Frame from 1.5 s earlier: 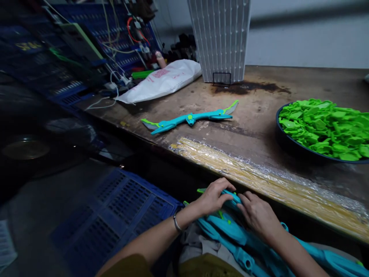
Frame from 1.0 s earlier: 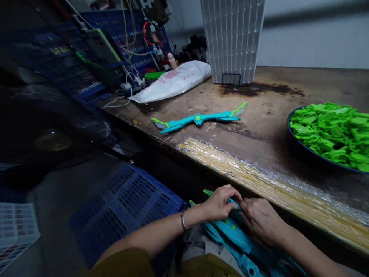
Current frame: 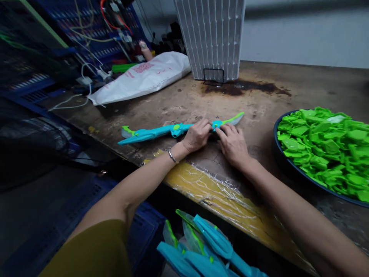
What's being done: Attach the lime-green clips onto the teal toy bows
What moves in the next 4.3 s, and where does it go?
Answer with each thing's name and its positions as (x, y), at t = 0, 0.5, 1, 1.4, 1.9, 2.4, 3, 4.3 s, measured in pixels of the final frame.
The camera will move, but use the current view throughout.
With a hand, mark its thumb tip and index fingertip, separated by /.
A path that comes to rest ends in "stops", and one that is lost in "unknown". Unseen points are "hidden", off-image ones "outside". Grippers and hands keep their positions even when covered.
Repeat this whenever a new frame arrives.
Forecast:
teal toy bow: (176, 129) (183, 134) (180, 134) (178, 133) (181, 131) (182, 132) (185, 131) (194, 130)
teal toy bow: (249, 271) (249, 271) (249, 271) (249, 271) (249, 271) (249, 271) (249, 271) outside
left hand: (208, 131)/(210, 132) (215, 136)/(218, 138) (173, 141)/(175, 138) (148, 146)/(146, 142) (151, 140)/(152, 143) (153, 140)/(146, 137) (134, 144)/(135, 141) (153, 133)/(144, 140)
right hand: (219, 139)/(217, 132) (222, 135)/(223, 137) (235, 143)/(240, 144) (235, 142)/(240, 143) (237, 144)/(238, 145) (237, 144)/(237, 144) (239, 238)/(232, 231) outside/(250, 265)

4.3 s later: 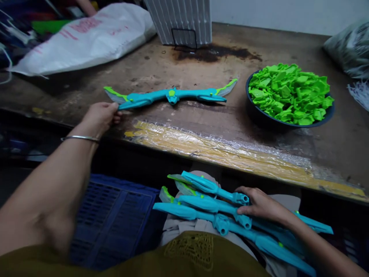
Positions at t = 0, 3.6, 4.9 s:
teal toy bow: (239, 199) (268, 167) (262, 139)
right hand: (238, 211)/(233, 192) (356, 197)/(349, 189) (281, 116)/(287, 116)

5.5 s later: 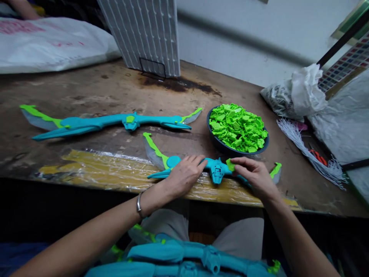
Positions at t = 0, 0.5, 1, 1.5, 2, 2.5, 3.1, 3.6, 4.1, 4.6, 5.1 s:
teal toy bow: (217, 168) (216, 170) (216, 171) (216, 171) (215, 170) (214, 172) (214, 171) (214, 169) (217, 171) (224, 172) (215, 169)
lime-green clip: (230, 165) (208, 189) (210, 198) (221, 174) (217, 168) (217, 169) (216, 170) (217, 170) (218, 170) hidden hidden
left hand: (198, 167)/(206, 162) (207, 174)/(214, 167) (209, 197)/(208, 198) (220, 167)/(217, 168) (208, 170)/(214, 167) (208, 171)/(214, 166) (207, 171)/(216, 168) (209, 176)/(214, 170) (195, 169)/(202, 158) unknown
right hand: (234, 165)/(229, 162) (221, 175)/(217, 175) (226, 188)/(220, 186) (226, 179)/(222, 172) (217, 173)/(215, 172) (218, 173)/(216, 175) (218, 176)/(212, 170) (225, 183)/(213, 167) (238, 182)/(236, 170) (265, 183)/(262, 186) (238, 144)/(236, 145)

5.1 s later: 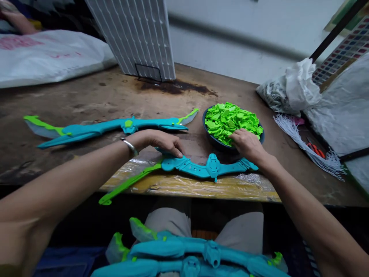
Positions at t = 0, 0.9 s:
teal toy bow: (213, 167) (203, 171)
left hand: (181, 158)/(182, 158) (184, 168)/(193, 165)
right hand: (234, 142)/(232, 143) (209, 170)/(207, 167)

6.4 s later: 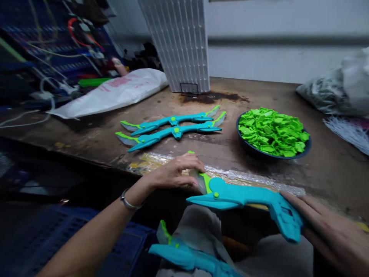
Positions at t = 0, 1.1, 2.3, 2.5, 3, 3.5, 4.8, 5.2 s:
teal toy bow: (285, 214) (262, 173) (260, 177) stops
lime-green clip: hidden hidden (266, 179) (264, 178) (259, 174) (258, 176) hidden (259, 177)
left hand: (200, 187)/(206, 175) (242, 175)/(247, 177) (254, 186)/(259, 177) (256, 187)/(259, 176) (256, 185)/(258, 175) (258, 186)/(257, 174) (256, 189)/(259, 177) (219, 175)/(225, 162)
right hand: (304, 221)/(285, 194) (272, 147)/(271, 147) (263, 178)/(269, 180) (266, 178)/(263, 176) (267, 179)/(257, 175) (264, 184)/(257, 177) (269, 192)/(258, 177) (276, 186)/(273, 174)

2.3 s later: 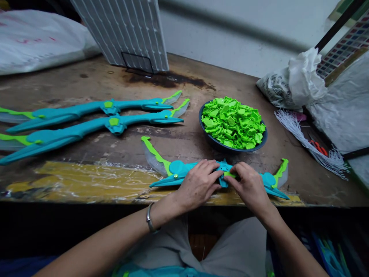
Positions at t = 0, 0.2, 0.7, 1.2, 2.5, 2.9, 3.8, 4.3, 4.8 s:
teal toy bow: (223, 173) (222, 174) (220, 173) (220, 173) (222, 174) (222, 173) (216, 170) (211, 168) (210, 168)
lime-green clip: (229, 175) (227, 174) (222, 171) (221, 173) hidden (223, 172) hidden hidden hidden
lime-green clip: hidden hidden hidden hidden hidden hidden hidden (222, 161) (211, 164)
left hand: (218, 183)/(222, 174) (219, 184)/(222, 173) (219, 183)/(222, 172) (221, 183)/(221, 171) (220, 186)/(223, 173) (179, 177)/(186, 162) unknown
right hand: (226, 173)/(231, 176) (229, 174)/(226, 172) (229, 176)/(220, 173) (227, 181)/(219, 176) (232, 188)/(221, 175) (238, 178)/(235, 167) (250, 143)/(251, 143) (230, 158)/(226, 161) (214, 171)/(208, 170)

